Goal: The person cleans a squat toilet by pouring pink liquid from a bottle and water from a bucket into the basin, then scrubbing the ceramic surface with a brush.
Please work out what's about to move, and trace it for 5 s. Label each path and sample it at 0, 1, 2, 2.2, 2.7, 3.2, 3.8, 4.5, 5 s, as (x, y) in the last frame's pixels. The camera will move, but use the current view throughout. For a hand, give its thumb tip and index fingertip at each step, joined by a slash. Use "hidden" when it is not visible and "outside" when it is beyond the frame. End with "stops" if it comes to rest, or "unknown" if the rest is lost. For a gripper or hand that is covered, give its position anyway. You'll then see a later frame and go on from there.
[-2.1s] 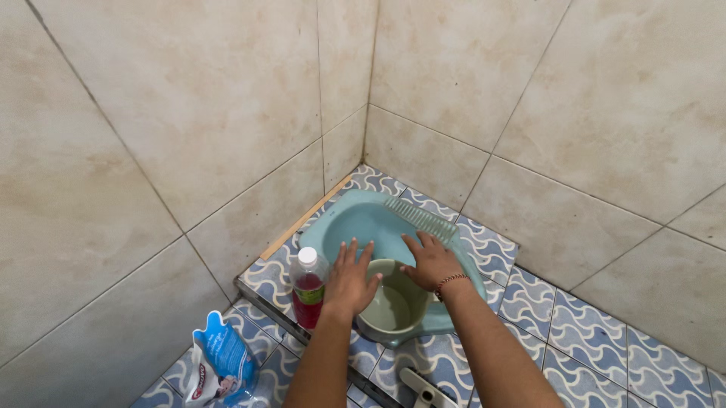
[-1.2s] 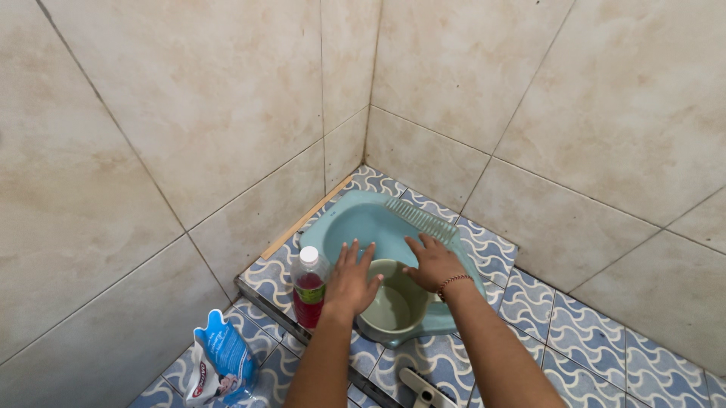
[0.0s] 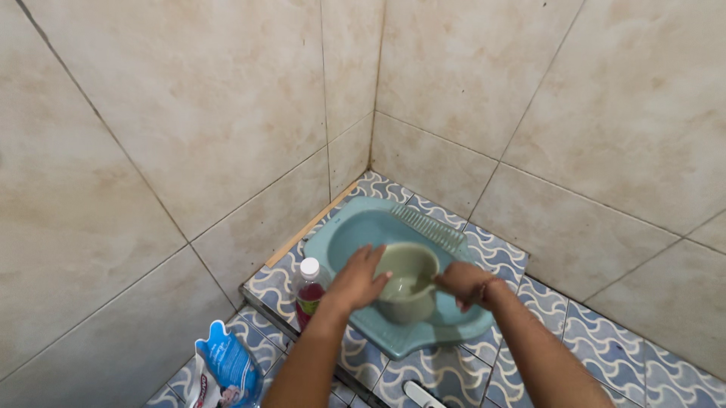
pale green plastic dipper: (406, 281) (390, 206) (394, 303) (384, 311) (379, 313) (404, 323) (404, 323) (379, 307) (379, 309)
clear bottle with green label: hidden hidden (317, 312) (319, 310) (321, 299) (324, 262) (391, 242) (357, 230) (416, 241)
white bottle cap: (310, 266) (310, 266) hidden hidden (325, 251) (321, 217) (381, 200) (348, 176) (406, 190)
left hand: (389, 273)/(382, 244) (373, 235)/(361, 214) (316, 297)/(323, 264) (321, 279)/(319, 262) (327, 260)/(319, 247) (330, 223)/(316, 212) (396, 207)/(378, 194) (367, 182)/(345, 167) (428, 199)/(409, 182)
right hand: (436, 278)/(442, 295) (415, 248)/(413, 238) (424, 321)/(437, 319) (424, 332)/(432, 327) (417, 337)/(429, 326) (408, 294)/(439, 267) (411, 301)/(425, 235) (408, 295)/(412, 285) (393, 264)/(416, 197)

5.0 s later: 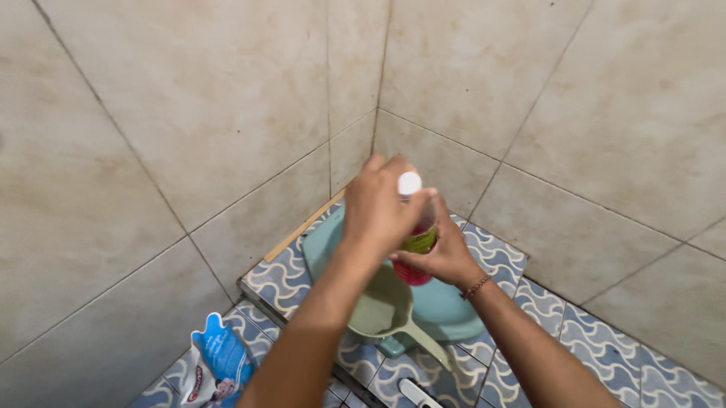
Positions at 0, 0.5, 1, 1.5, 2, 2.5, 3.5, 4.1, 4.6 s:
clear bottle with green label: (417, 236) (447, 274) (455, 287) (461, 289) (465, 291) (469, 290) (446, 279) (442, 274) (467, 277)
white bottle cap: (410, 182) (394, 233) hidden hidden hidden hidden (394, 229) (393, 223) (430, 221)
left hand: (432, 193)/(412, 175) (408, 234)/(394, 241) (362, 251)/(356, 266) (363, 277)/(355, 293) (364, 284)/(352, 296) (363, 284)/(351, 292) (404, 236)/(397, 229) (406, 229)/(397, 214) (433, 231)/(430, 210)
right hand: (394, 258)/(418, 192) (435, 293)/(430, 235) (450, 306)/(428, 261) (455, 309)/(431, 269) (459, 309)/(436, 269) (463, 309)/(439, 266) (430, 293)/(431, 236) (425, 289)/(424, 233) (450, 291)/(454, 235)

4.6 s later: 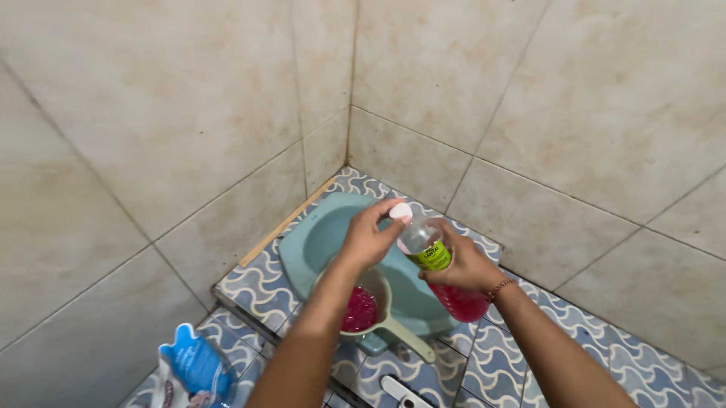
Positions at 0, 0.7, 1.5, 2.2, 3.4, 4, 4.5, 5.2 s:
pale green plastic dipper: (361, 303) (361, 303) (361, 303) (360, 300) (292, 251) (287, 245) (306, 218) (323, 257)
clear bottle with green label: (439, 265) (542, 295) (496, 252) (489, 251) stops
white bottle cap: (400, 212) (560, 255) (521, 221) stops
white scrub brush with black bristles: (405, 394) (405, 394) (405, 394) (405, 394) (407, 388) (374, 280) (362, 262) (407, 281)
left hand: (406, 222)/(402, 202) (447, 272)/(435, 245) (430, 258)/(420, 234) (373, 243)/(362, 239) (302, 264)/(311, 267) (295, 262)/(301, 265) (311, 245)/(308, 250) (318, 280)/(311, 279)
right hand: (425, 280)/(427, 225) (524, 290)/(564, 282) (485, 250)/(521, 240) (383, 328)/(388, 320) (388, 403)/(395, 395) (381, 284)/(381, 296) (374, 269)/(367, 273) (415, 289)/(409, 292)

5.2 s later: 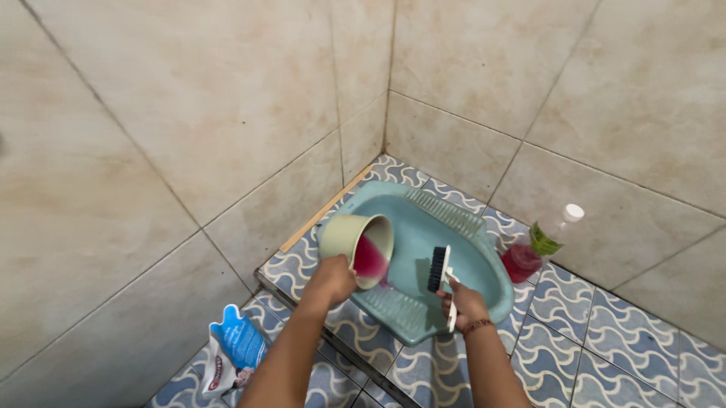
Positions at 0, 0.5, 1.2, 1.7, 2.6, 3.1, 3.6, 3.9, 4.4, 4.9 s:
pale green plastic dipper: (358, 248) (398, 239) (292, 262) (286, 261) stops
white scrub brush with black bristles: (445, 273) (476, 278) (452, 255) (442, 276) (433, 256) (400, 264) (422, 251) (441, 273) (441, 271) (416, 276)
left hand: (353, 272)/(346, 270) (390, 261)/(382, 259) (298, 280)/(301, 291) (294, 283)/(288, 299) (370, 246)/(350, 243) (384, 236)/(368, 227) (386, 243)/(370, 231) (388, 245)/(372, 232) (377, 243)/(362, 230) (377, 241)/(362, 230)
right hand: (452, 281)/(446, 284) (481, 286)/(476, 288) (451, 280)/(453, 277) (452, 289)/(455, 285) (442, 280)/(443, 263) (415, 287)/(413, 271) (436, 277)/(437, 259) (456, 294)/(457, 282) (454, 289)/(459, 285) (435, 296)/(440, 286)

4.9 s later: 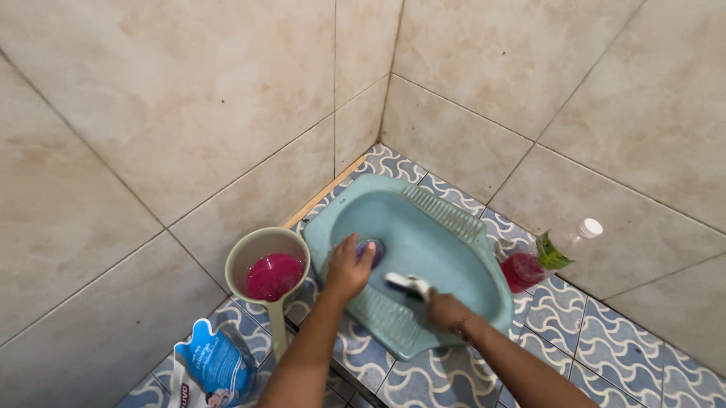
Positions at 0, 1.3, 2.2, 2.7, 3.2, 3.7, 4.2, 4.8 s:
white scrub brush with black bristles: (412, 287) (395, 290) (358, 277) (357, 276) (352, 285) (357, 215) (340, 231) (463, 282)
left hand: (371, 247)/(354, 233) (366, 242)/(348, 229) (337, 232)/(325, 224) (335, 232)/(322, 223) (336, 229)/(324, 222) (330, 233)/(324, 225) (331, 226)/(325, 218) (353, 235)/(336, 225)
right hand: (429, 307)/(434, 296) (422, 311)/(422, 296) (375, 312)/(374, 283) (376, 319)/(376, 287) (370, 329)/(372, 293) (363, 244)/(375, 230) (352, 265)/(357, 244) (491, 311)/(485, 290)

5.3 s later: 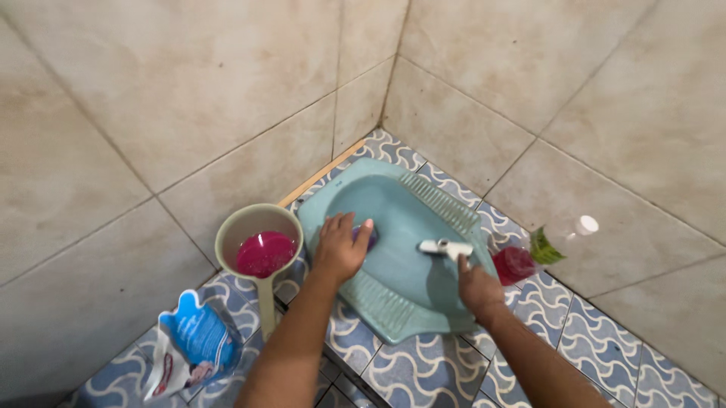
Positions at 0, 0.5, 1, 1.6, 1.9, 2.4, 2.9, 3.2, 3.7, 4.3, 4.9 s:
white scrub brush with black bristles: (448, 249) (464, 240) (463, 214) (458, 208) (457, 214) (457, 210) (426, 297) (388, 284) (355, 270) (361, 250) (383, 269)
left hand: (368, 224)/(352, 212) (369, 227)/(352, 217) (375, 231)/(359, 220) (367, 231)/(355, 222) (367, 232)/(353, 221) (363, 230)/(350, 220) (334, 222)/(318, 213) (326, 227)/(313, 221) (318, 220)/(308, 216) (330, 230)/(318, 223) (335, 240)/(326, 236)
right hand: (466, 275)/(463, 256) (482, 273)/(479, 253) (468, 239)/(479, 232) (459, 238)/(472, 221) (463, 243)/(474, 229) (462, 249)/(472, 223) (446, 318)/(448, 303) (374, 340)/(392, 308) (357, 318)/(373, 278) (358, 303)/(376, 270) (390, 326)/(403, 290)

